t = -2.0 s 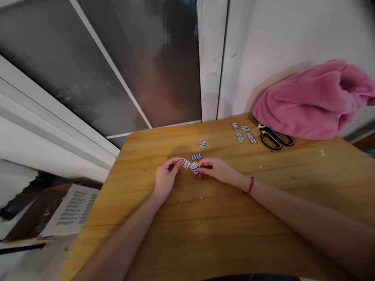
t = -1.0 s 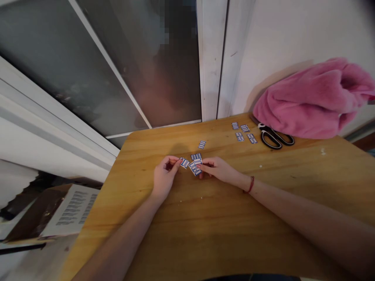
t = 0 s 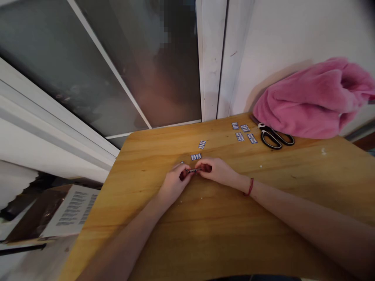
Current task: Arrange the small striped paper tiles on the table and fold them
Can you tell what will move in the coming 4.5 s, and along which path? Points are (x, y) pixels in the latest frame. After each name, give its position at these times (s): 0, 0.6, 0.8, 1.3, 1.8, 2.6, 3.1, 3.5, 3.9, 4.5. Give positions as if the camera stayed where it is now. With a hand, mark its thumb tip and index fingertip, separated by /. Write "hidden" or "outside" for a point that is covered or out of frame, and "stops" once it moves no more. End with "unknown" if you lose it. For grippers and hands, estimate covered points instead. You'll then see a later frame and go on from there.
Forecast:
striped paper tile stack: (194, 170) (194, 170) (194, 170) (194, 170) (200, 161) (246, 149) stops
striped paper tile: (202, 144) (202, 144) (202, 144) (202, 144) (202, 144) (202, 144) (202, 144) (202, 144) (203, 145) (198, 155)
left hand: (192, 173)/(191, 174) (193, 173)/(192, 173) (192, 173)/(192, 173) (192, 173)/(192, 175) (192, 174)/(192, 168) (192, 175)/(195, 171) (187, 173)/(192, 171) (185, 168)/(180, 162) (183, 167)/(182, 165) (183, 164)/(183, 162)
right hand: (199, 172)/(196, 170) (198, 172)/(196, 171) (198, 172)/(196, 170) (198, 172)/(197, 171) (207, 158)/(205, 159) (248, 151)/(246, 149) (248, 149)/(245, 144) (207, 153)/(206, 144) (201, 147)/(202, 144) (198, 156)/(195, 154)

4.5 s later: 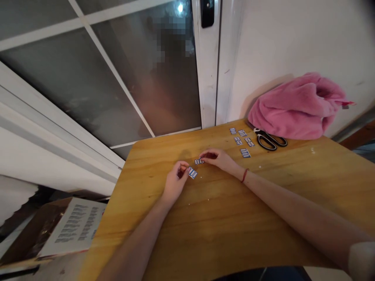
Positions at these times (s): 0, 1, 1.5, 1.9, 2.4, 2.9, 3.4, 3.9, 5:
striped paper tile: (198, 162) (198, 162) (198, 162) (198, 162) (199, 161) (193, 167) (192, 167) hidden hidden
striped paper tile: (202, 159) (196, 160) (193, 170) hidden hidden hidden hidden hidden hidden
left hand: (189, 168)/(188, 166) (190, 169)/(189, 167) (190, 167)/(193, 167) (189, 168)/(190, 165) (188, 167)/(189, 165) (191, 168)/(192, 167) (191, 168)/(190, 167) (191, 172)/(192, 173) (190, 172)/(192, 172)
right hand: (202, 160)/(199, 159) (198, 161)/(196, 161) (193, 172)/(195, 165) (200, 158)/(200, 157) (201, 160)/(203, 159) (196, 168)/(195, 165) (195, 171)/(194, 166) (196, 170)/(194, 168) (197, 172)/(195, 170)

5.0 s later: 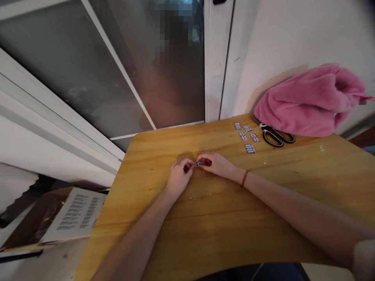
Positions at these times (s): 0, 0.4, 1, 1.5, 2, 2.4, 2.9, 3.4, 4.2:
striped paper tile: (197, 164) (197, 164) (215, 156) (262, 146) (260, 147) (260, 147) (262, 149) stops
left hand: (193, 166)/(194, 166) (193, 167)/(195, 168) (193, 163)/(192, 167) (193, 165)/(192, 167) (255, 242)/(259, 239) (247, 266)/(249, 256) outside/(276, 269) (276, 279)/(270, 263) outside/(270, 266)
right hand: (199, 166)/(197, 165) (199, 166)/(198, 165) (221, 155)/(220, 157) (267, 146)/(270, 141) (263, 150)/(261, 143) (266, 148)/(261, 141) (262, 152)/(255, 145) (269, 147)/(265, 143) (271, 139)/(266, 135)

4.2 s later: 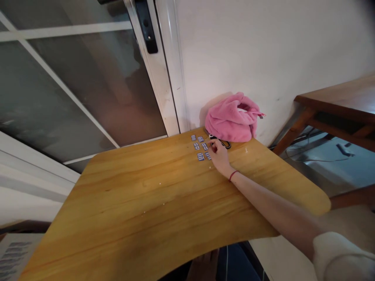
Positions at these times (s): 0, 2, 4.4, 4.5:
striped paper tile: (193, 137) (177, 166) (161, 183) (161, 184)
left hand: (223, 274)/(222, 261) (176, 246)/(185, 233) (161, 175)/(168, 180) (161, 175)/(168, 180)
right hand: (211, 147)/(208, 145) (174, 168)/(175, 166) unknown

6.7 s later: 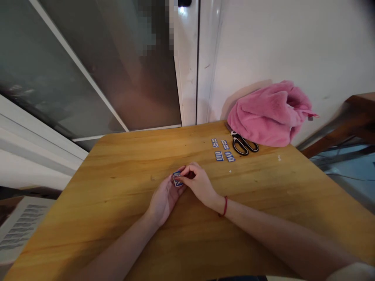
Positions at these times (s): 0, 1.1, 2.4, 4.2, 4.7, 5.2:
striped paper tile: (178, 179) (186, 185) (177, 179) hidden hidden hidden
striped paper tile: (214, 143) (213, 144) (204, 142) (171, 181) stops
striped paper tile: (225, 144) hidden hidden hidden (220, 146) (206, 140)
left hand: (175, 172)/(184, 167) (191, 190)/(199, 182) (182, 181)/(186, 173) (176, 176)/(180, 173) stops
right hand: (177, 177)/(182, 177) (212, 144)/(215, 143) (202, 145)/(207, 143) unknown

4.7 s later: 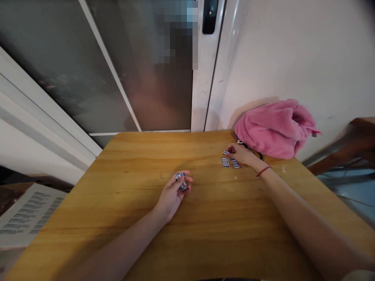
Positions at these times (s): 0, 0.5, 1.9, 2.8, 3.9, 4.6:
striped paper tile: (226, 153) (215, 145) (181, 180) hidden hidden hidden
left hand: (186, 175)/(188, 172) (185, 175)/(187, 172) (185, 177)/(189, 178) (193, 183)/(196, 188) stops
right hand: (225, 154)/(227, 153) (213, 148)/(216, 145) (225, 167)/(222, 157) (188, 197)/(191, 194) (237, 171)/(233, 162) (237, 168)/(237, 164)

